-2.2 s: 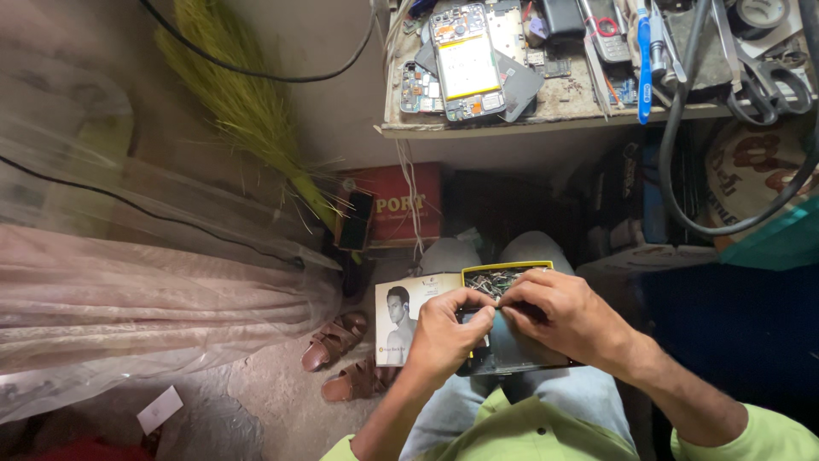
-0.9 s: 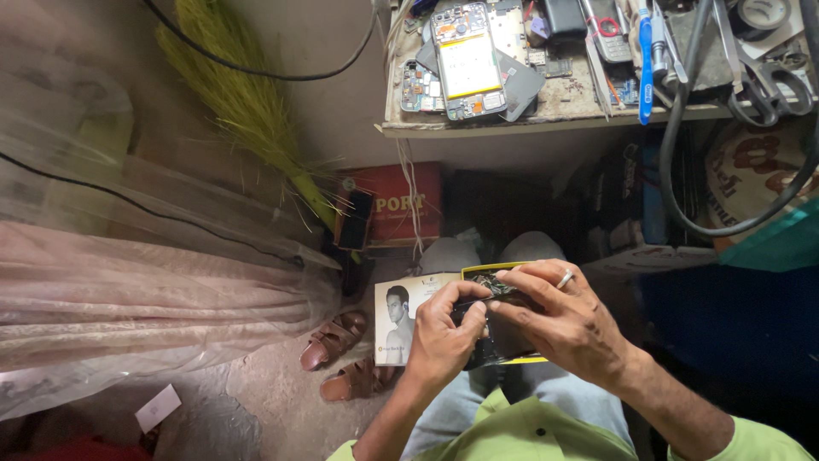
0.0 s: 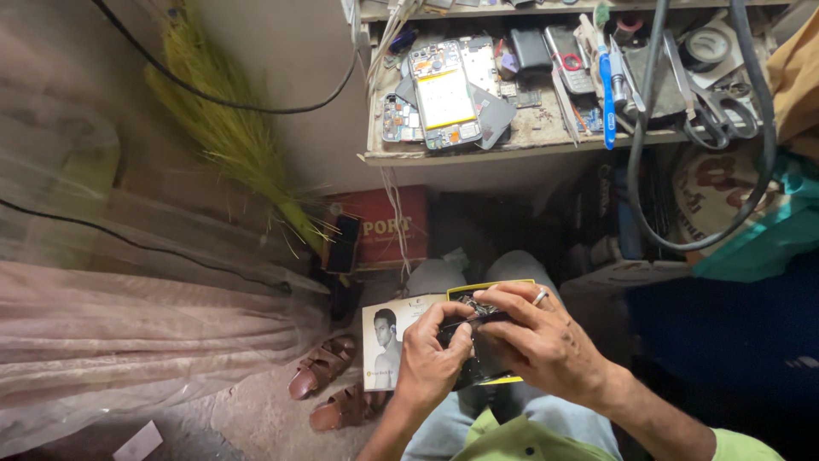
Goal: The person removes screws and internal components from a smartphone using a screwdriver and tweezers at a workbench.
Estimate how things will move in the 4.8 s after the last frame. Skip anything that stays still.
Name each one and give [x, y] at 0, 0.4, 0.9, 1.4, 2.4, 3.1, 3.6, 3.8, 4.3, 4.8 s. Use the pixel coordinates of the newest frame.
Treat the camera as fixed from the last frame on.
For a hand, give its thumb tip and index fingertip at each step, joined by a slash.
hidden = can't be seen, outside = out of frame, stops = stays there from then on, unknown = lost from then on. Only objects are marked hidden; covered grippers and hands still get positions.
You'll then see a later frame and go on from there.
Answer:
black smartphone frame: [489, 351] [489, 349] [489, 353] [490, 349] [481, 356] [491, 343] [415, 336] [410, 343] [419, 350] [422, 351]
left hand: [468, 325]/[470, 315] [470, 323]/[470, 312] [465, 327]/[464, 313] [462, 329]/[459, 314] [460, 334]/[463, 322] [447, 330]/[454, 322] [375, 331]/[377, 323] [368, 331]/[375, 322] [383, 334]/[387, 325] [388, 333]/[392, 326]
right hand: [492, 347]/[486, 327] [498, 346]/[490, 328] [493, 344]/[482, 324] [508, 339]/[506, 322] [491, 342]/[494, 333] [555, 314]/[546, 302] [538, 334]/[530, 313] [544, 326]/[538, 302] [527, 332]/[531, 323] [524, 331]/[528, 322]

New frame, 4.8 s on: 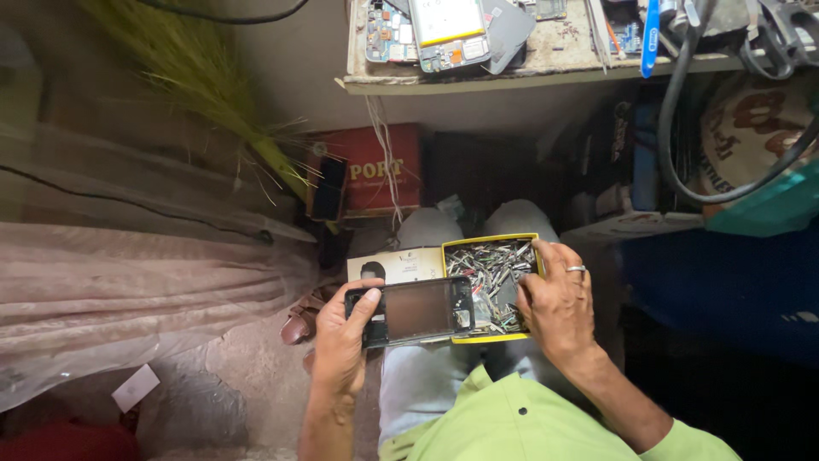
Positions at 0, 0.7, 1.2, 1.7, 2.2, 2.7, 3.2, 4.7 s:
black smartphone frame: [411, 312] [451, 324] [485, 338] [489, 344] [486, 338] [480, 333] stops
left hand: [374, 293]/[379, 285] [424, 303]/[422, 288] [479, 313]/[479, 303] [469, 309]/[471, 304] [471, 313]/[471, 303] [466, 312]/[464, 302] [462, 311]/[461, 297] [458, 315]/[448, 285]
right hand: [522, 291]/[527, 282] [534, 303]/[532, 294] [495, 314]/[506, 285] [493, 309]/[495, 283] [488, 309]/[493, 279] [483, 309]/[492, 276] [476, 311]/[479, 297] [475, 307]/[477, 290]

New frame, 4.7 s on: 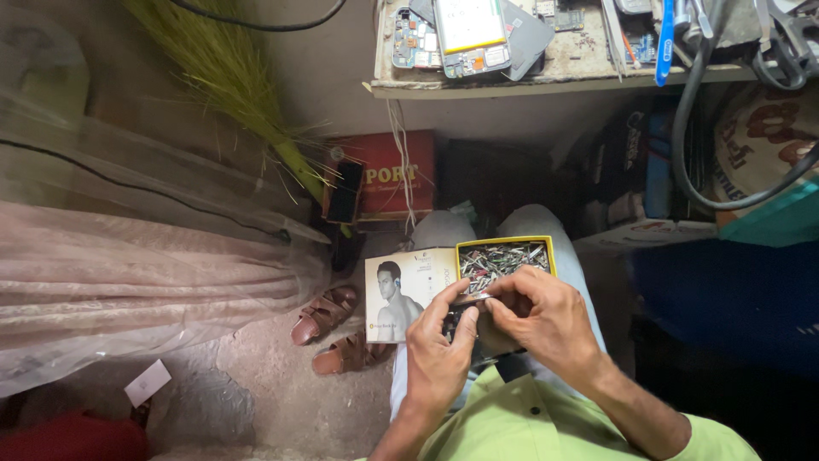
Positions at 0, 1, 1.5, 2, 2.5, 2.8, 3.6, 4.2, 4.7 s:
black smartphone frame: [493, 327] [486, 328] [491, 339] [501, 341] [499, 329] [498, 289] stops
left hand: [474, 311]/[465, 282] [485, 331]/[464, 326] [469, 315]/[464, 311] [470, 321]/[477, 310] [474, 309]/[480, 301] [469, 287]/[471, 272] [475, 284]/[473, 267] [477, 287]/[471, 271] [474, 289]/[472, 275]
right hand: [491, 304]/[493, 288] [491, 322]/[509, 312] [500, 313]/[498, 297] [504, 308]/[503, 301] [503, 297]/[504, 289] [509, 275]/[514, 259] [484, 284]/[493, 267] [485, 284]/[493, 267] [483, 287]/[487, 272]

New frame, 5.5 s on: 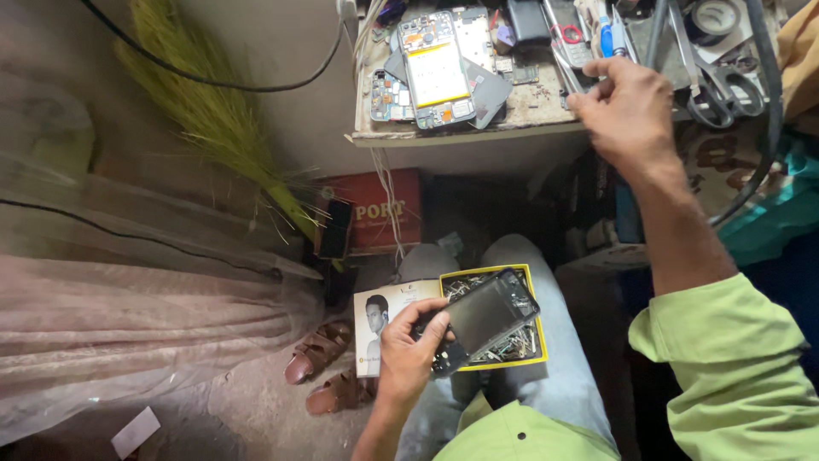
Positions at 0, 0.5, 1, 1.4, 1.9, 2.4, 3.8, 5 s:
black smartphone frame: [480, 319] [444, 318] [469, 333] [467, 333] [468, 334] [411, 310] [399, 296] [403, 292]
metal tweezers: [567, 67] [610, 139] [507, 310] [502, 310] [502, 312] [551, 319] [552, 300] [498, 331]
left hand: [447, 317]/[448, 304] [410, 310]/[414, 298] [442, 318]/[451, 309] [440, 317]/[449, 309] [443, 317]/[451, 309] [374, 314]/[377, 300] [362, 306]/[364, 293] [366, 301]/[368, 288]
right hand: [575, 101]/[590, 71] [615, 149]/[600, 123] [485, 322]/[479, 306] [479, 320]/[474, 306] [479, 320]/[473, 308] [534, 320]/[533, 308] [530, 305]/[521, 309] [503, 338]/[487, 312]

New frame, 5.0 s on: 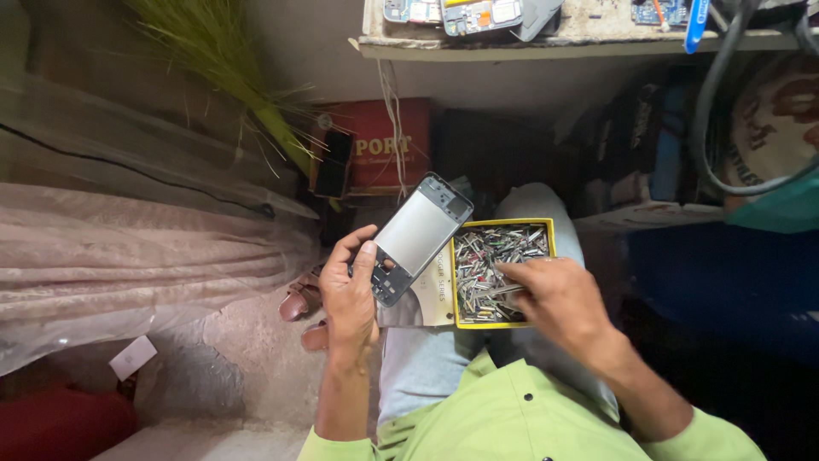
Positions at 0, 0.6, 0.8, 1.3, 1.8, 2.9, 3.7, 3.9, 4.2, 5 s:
black smartphone frame: [413, 237] [418, 239] [417, 240] [427, 241] [430, 240] [422, 248] stops
metal tweezers: [514, 288] [509, 305] [513, 301] [495, 318] [510, 317] [518, 291] [519, 279] [504, 296] [525, 284] [511, 293]
left hand: [371, 244]/[373, 230] [376, 246]/[378, 233] [375, 247]/[379, 234] [387, 248]/[389, 234] stops
right hand: [518, 296]/[503, 266] [525, 305]/[506, 278] [531, 300]/[512, 275] [513, 313]/[486, 288] [531, 316]/[514, 292] [525, 299]/[526, 283] [526, 288]/[523, 270] [504, 305]/[513, 285] [535, 288]/[527, 271] [524, 296]/[519, 279]

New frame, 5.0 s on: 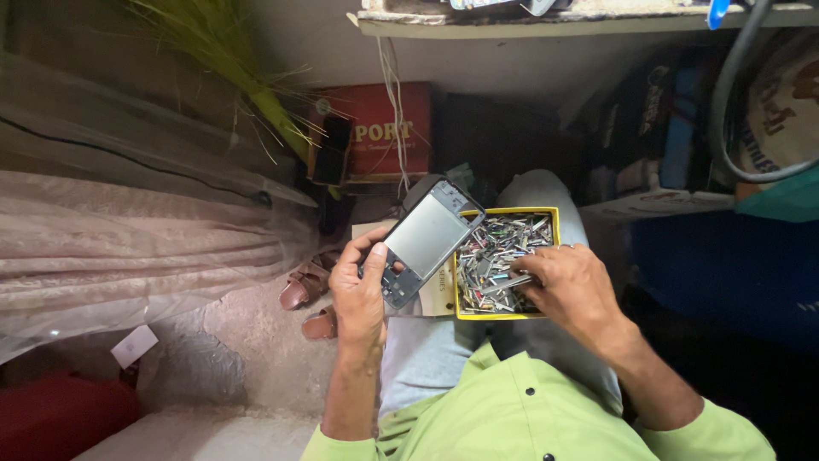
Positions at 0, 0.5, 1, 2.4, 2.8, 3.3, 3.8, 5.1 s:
black smartphone frame: [424, 239] [428, 239] [425, 240] [429, 246] [430, 245] [429, 246] [467, 248] [502, 267]
metal tweezers: [511, 284] [508, 291] [514, 292] [507, 299] [508, 298] [507, 293] [571, 239] [514, 262]
left hand: [383, 245]/[385, 232] [387, 246]/[389, 233] [383, 247]/[386, 233] [390, 250]/[391, 236] [391, 249]/[394, 236] [391, 248]/[394, 235] [434, 250]/[439, 232] [478, 274]/[480, 267]
right hand: [524, 287]/[518, 270] [520, 292]/[518, 279] [527, 295]/[515, 276] [520, 300]/[502, 284] [518, 295]/[505, 283] [518, 296]/[516, 287] [544, 255]/[532, 260] [504, 277]/[491, 265]

